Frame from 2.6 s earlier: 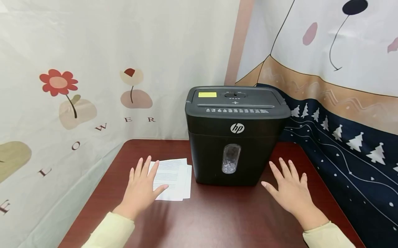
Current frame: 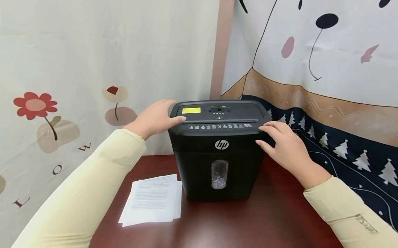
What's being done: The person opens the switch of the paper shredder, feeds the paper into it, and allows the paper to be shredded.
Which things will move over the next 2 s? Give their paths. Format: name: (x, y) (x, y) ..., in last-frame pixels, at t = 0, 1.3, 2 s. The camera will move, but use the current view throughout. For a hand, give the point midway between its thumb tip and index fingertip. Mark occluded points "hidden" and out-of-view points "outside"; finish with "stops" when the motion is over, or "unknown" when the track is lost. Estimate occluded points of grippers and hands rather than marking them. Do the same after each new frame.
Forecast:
left hand: (174, 110) (207, 99) (210, 104)

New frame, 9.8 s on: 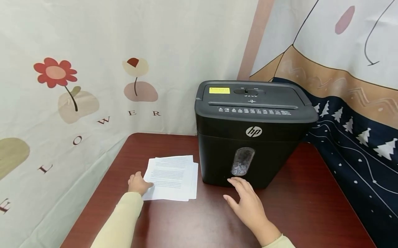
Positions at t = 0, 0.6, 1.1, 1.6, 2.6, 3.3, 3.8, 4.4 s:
printed white paper sheet: (166, 179) (167, 179) (167, 179) (167, 179) (166, 179) (161, 178) (158, 176) (156, 168)
left hand: (139, 180) (139, 185) (140, 185) (138, 184) (135, 185) (131, 184) (126, 184) (126, 178)
right hand: (221, 190) (219, 191) (220, 191) (220, 192) (223, 194) (226, 192) (228, 193) (230, 191)

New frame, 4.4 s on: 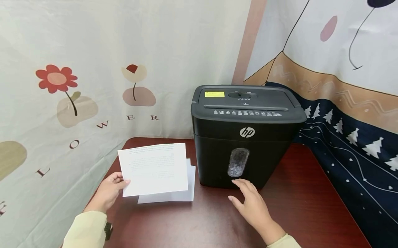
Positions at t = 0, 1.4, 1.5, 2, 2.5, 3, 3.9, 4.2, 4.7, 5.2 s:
printed white paper sheet: (154, 169) (183, 150) (186, 148) (208, 139) (222, 131) (233, 113) (251, 83) (251, 82) (249, 84) (250, 86)
left hand: (125, 180) (147, 158) (150, 157) (165, 147) (175, 138) (181, 124) (193, 98) (198, 96) (201, 93) (204, 94)
right hand: (226, 190) (242, 159) (243, 157) (248, 139) (262, 130) (274, 119) (296, 87) (294, 84) (289, 85) (289, 87)

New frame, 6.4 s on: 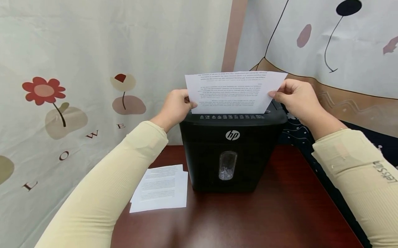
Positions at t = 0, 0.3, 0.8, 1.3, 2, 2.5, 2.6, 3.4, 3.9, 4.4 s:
printed white paper sheet: (232, 93) (232, 94) (230, 95) (231, 95) (231, 103) (230, 109) (230, 110) hidden hidden hidden
left hand: (192, 102) (192, 104) (192, 105) (192, 106) (190, 109) (191, 110) (191, 110) (189, 111) (176, 115) (157, 128)
right hand: (265, 95) (264, 96) (263, 98) (263, 101) (260, 101) (258, 108) (258, 109) (261, 109) (269, 115) (272, 124)

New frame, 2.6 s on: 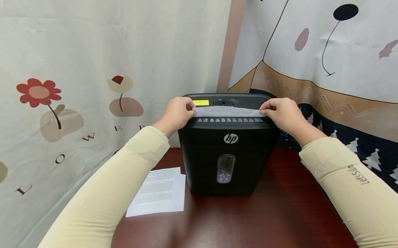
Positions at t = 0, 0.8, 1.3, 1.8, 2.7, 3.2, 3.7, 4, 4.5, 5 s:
left hand: (189, 113) (187, 114) (174, 118) (155, 130) (125, 156) (117, 170) (118, 180) (119, 187) (123, 193) (126, 195)
right hand: (256, 112) (259, 112) (268, 118) (271, 127) (271, 130) stops

